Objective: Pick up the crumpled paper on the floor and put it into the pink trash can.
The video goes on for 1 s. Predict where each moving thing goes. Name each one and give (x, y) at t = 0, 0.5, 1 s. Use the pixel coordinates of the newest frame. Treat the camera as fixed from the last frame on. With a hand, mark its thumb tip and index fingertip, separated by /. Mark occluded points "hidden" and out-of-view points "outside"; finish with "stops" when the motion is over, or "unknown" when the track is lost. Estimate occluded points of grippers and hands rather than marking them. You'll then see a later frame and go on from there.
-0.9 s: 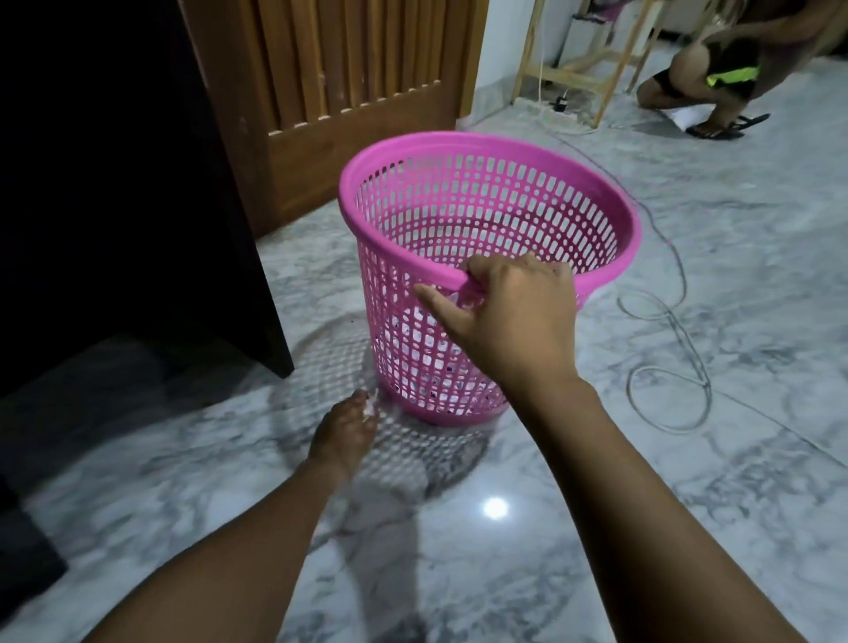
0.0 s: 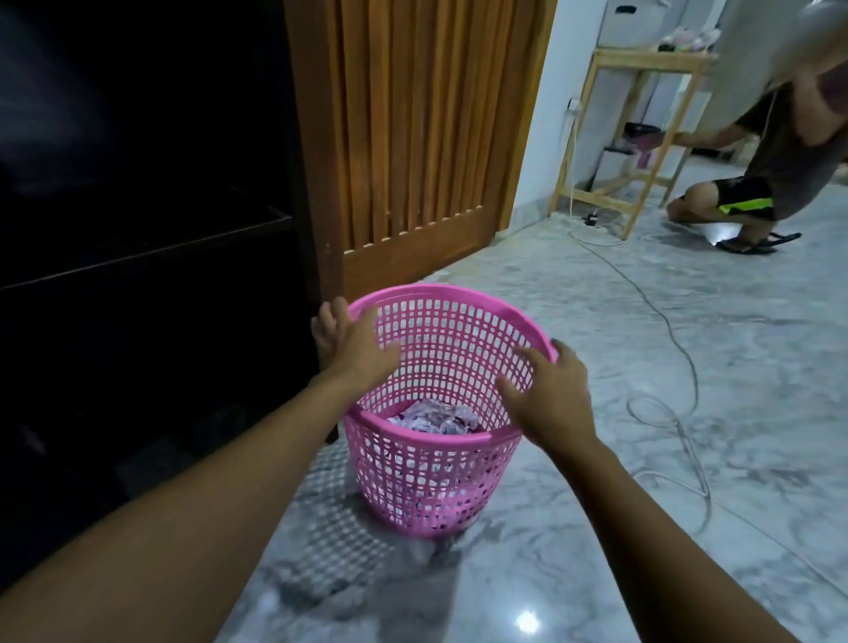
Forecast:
pink perforated plastic trash can: (437, 411) (362, 446) (267, 485)
left hand: (400, 344)/(375, 308) (228, 418)/(224, 421) (85, 485)/(102, 474)
right hand: (498, 378)/(515, 349) (479, 371)/(485, 398) (380, 384)/(385, 409)

